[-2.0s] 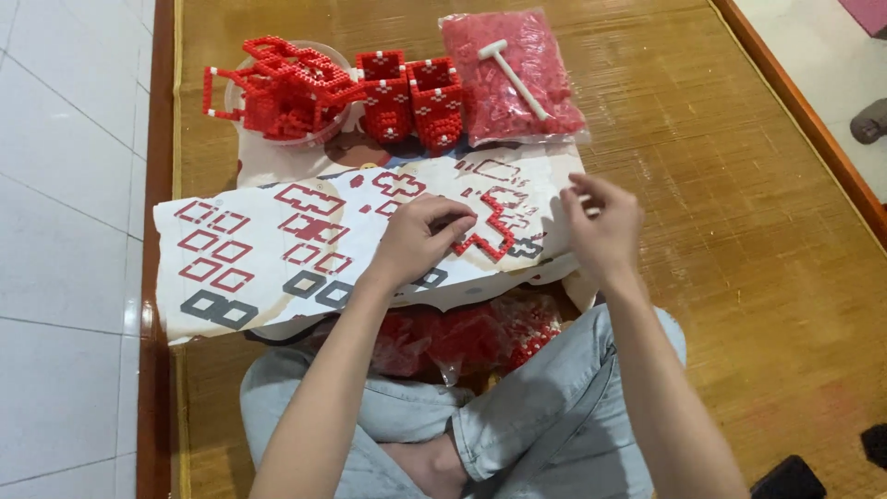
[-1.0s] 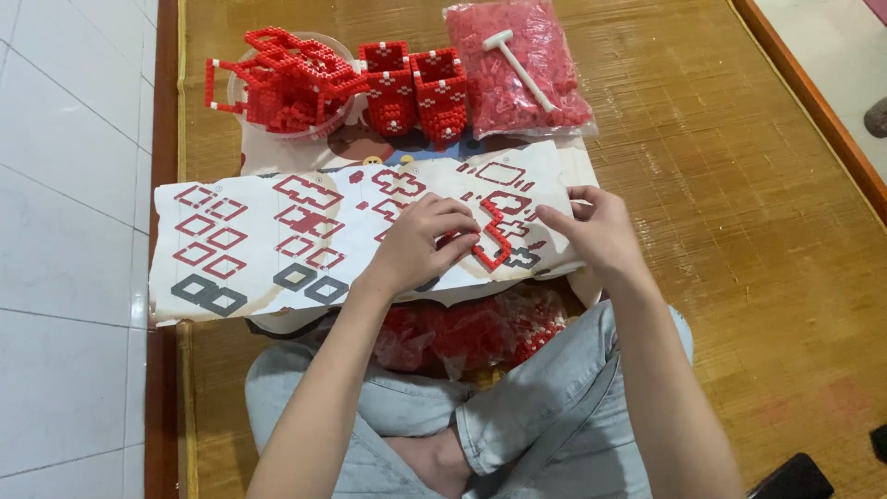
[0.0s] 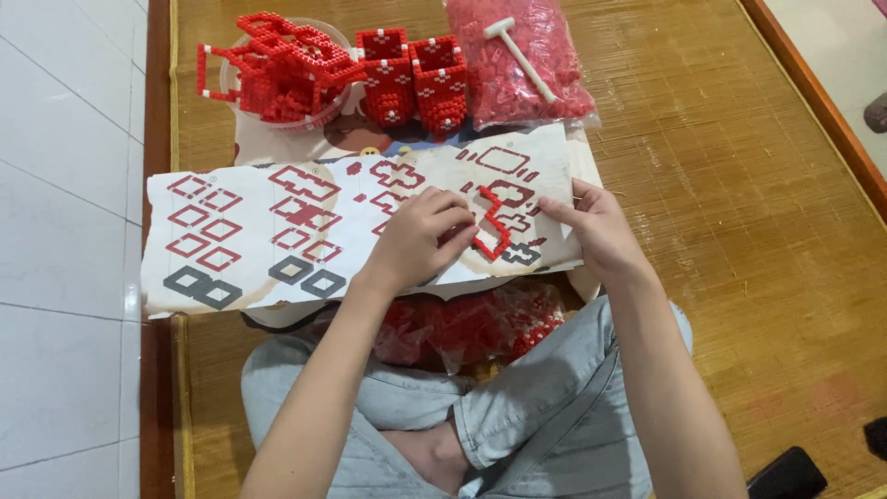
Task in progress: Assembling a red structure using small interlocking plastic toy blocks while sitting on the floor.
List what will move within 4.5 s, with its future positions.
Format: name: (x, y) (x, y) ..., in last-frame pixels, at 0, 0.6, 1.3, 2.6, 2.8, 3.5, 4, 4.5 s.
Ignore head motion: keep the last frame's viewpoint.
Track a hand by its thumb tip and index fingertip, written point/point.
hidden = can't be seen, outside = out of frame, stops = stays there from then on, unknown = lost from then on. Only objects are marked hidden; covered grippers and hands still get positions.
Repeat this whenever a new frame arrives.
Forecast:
flat red block outline piece: (484, 225) (471, 207) (406, 175) (407, 178) (408, 179) (411, 179) (434, 192) (466, 214)
left hand: (480, 231)/(478, 225) (470, 220)/(467, 220) (408, 181)/(415, 181) (416, 185)/(421, 184) (416, 184)/(422, 183) (419, 187)/(423, 184) (441, 200)/(448, 200) (460, 216)/(470, 213)
right hand: (530, 206)/(530, 190) (526, 209)/(528, 185) (524, 205)/(528, 198) (523, 201)/(524, 199) (523, 200)/(527, 202) (526, 203)/(528, 200) (530, 223)/(551, 180) (544, 204)/(573, 162)

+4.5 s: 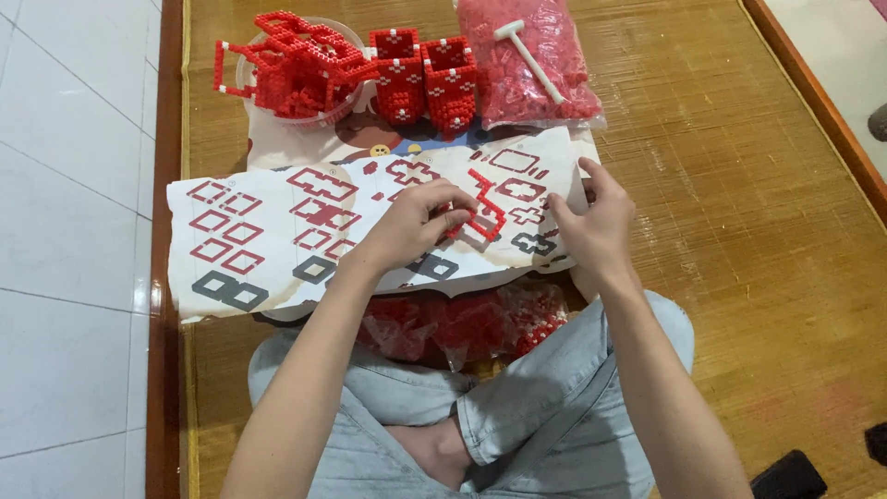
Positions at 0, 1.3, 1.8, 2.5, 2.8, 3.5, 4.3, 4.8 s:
flat red block outline piece: (475, 208) (428, 207) (427, 207) (435, 202) (431, 196) (454, 197) stops
left hand: (470, 210)/(479, 207) (443, 179)/(444, 167) (444, 176)/(447, 173) (412, 159)/(420, 152) (388, 152)/(393, 148) (456, 165)/(454, 171) (460, 171)/(456, 164) (457, 170)/(454, 160)
right hand: (550, 200)/(580, 160) (456, 179)/(443, 167) (457, 180)/(447, 170) (469, 176)/(460, 166) stops

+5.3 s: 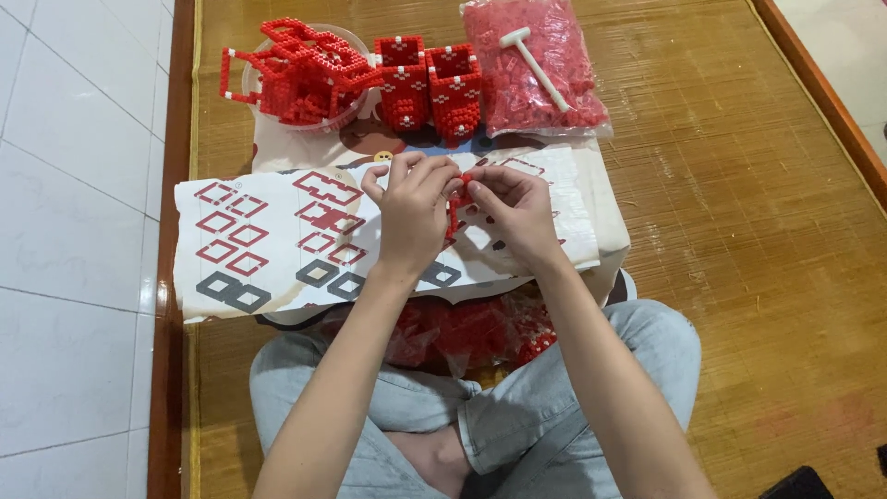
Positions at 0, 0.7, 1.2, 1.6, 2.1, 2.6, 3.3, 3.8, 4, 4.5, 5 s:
left hand: (463, 178)/(460, 170) (462, 178)/(460, 170) (462, 179)/(459, 168) (461, 180)/(459, 168) (460, 181)/(459, 176) (459, 178)/(456, 182) (460, 180)/(461, 183) (460, 184)/(463, 186) (458, 186)/(460, 187) stops

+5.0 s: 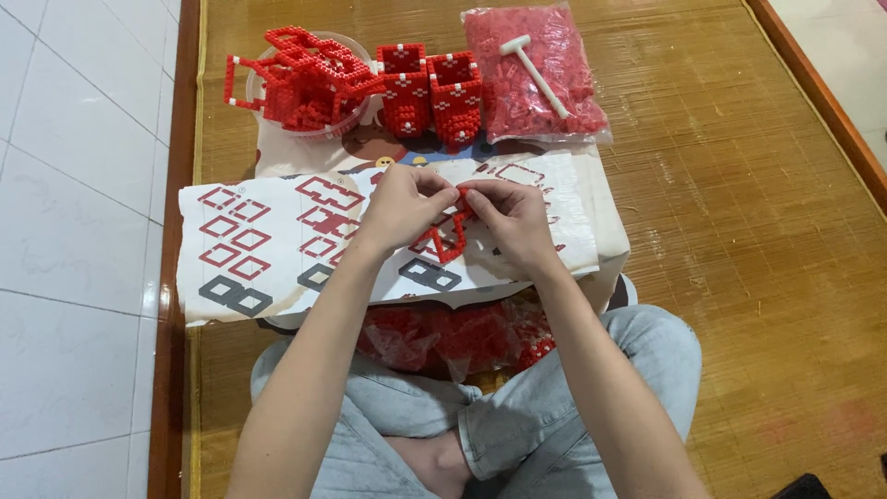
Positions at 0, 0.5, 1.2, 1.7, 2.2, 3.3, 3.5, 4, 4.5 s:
flat red block outline piece: (448, 226) (448, 226) (450, 227) (449, 224) (450, 223) (445, 221) (446, 217) (434, 216) (433, 215)
left hand: (461, 196)/(459, 196) (455, 195)/(459, 196) (453, 193)/(458, 198) (450, 189)/(458, 190) (458, 193)/(462, 190) (445, 180)/(435, 173) (449, 198)/(439, 187) (461, 233)/(437, 195) (452, 222)/(444, 199)
right hand: (467, 192)/(458, 184) (466, 193)/(459, 187) (466, 194)/(458, 192) (467, 193)/(460, 188) (468, 195)/(461, 194) (466, 190)/(463, 195) (463, 187)/(459, 191) (470, 176)/(472, 168) (533, 123)/(539, 106)

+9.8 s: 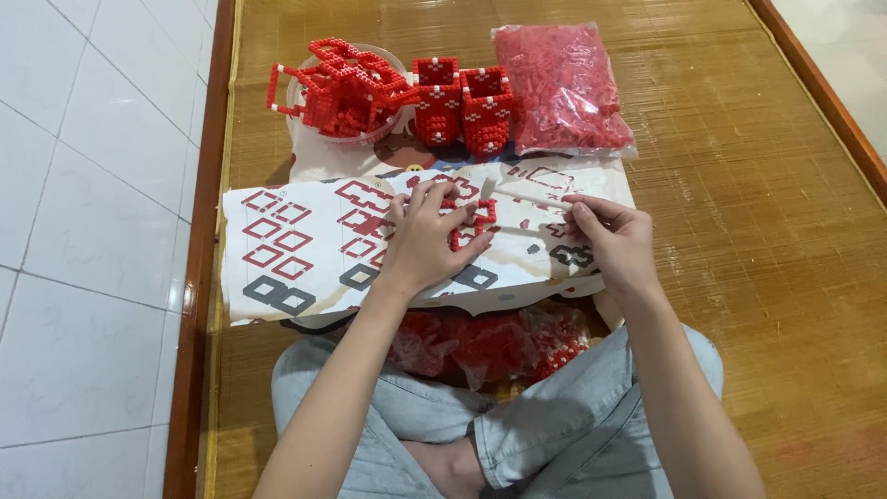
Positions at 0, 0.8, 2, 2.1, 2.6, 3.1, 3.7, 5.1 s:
small white plastic mallet: (525, 195) (528, 196) (532, 198) (529, 199) (529, 197) (530, 199) (537, 178) (530, 182)
left hand: (492, 238)/(476, 212) (494, 235)/(478, 206) (495, 234)/(482, 211) (493, 235)/(482, 210) (493, 234)/(479, 210) (472, 219)/(478, 207) (473, 223)/(481, 206) (482, 226)/(472, 192)
right hand: (577, 207)/(568, 197) (579, 206)/(570, 198) (585, 208)/(575, 199) (585, 208)/(575, 198) (585, 208)/(575, 200) (584, 206)/(574, 198) (583, 194)/(580, 177) (597, 202)/(594, 173)

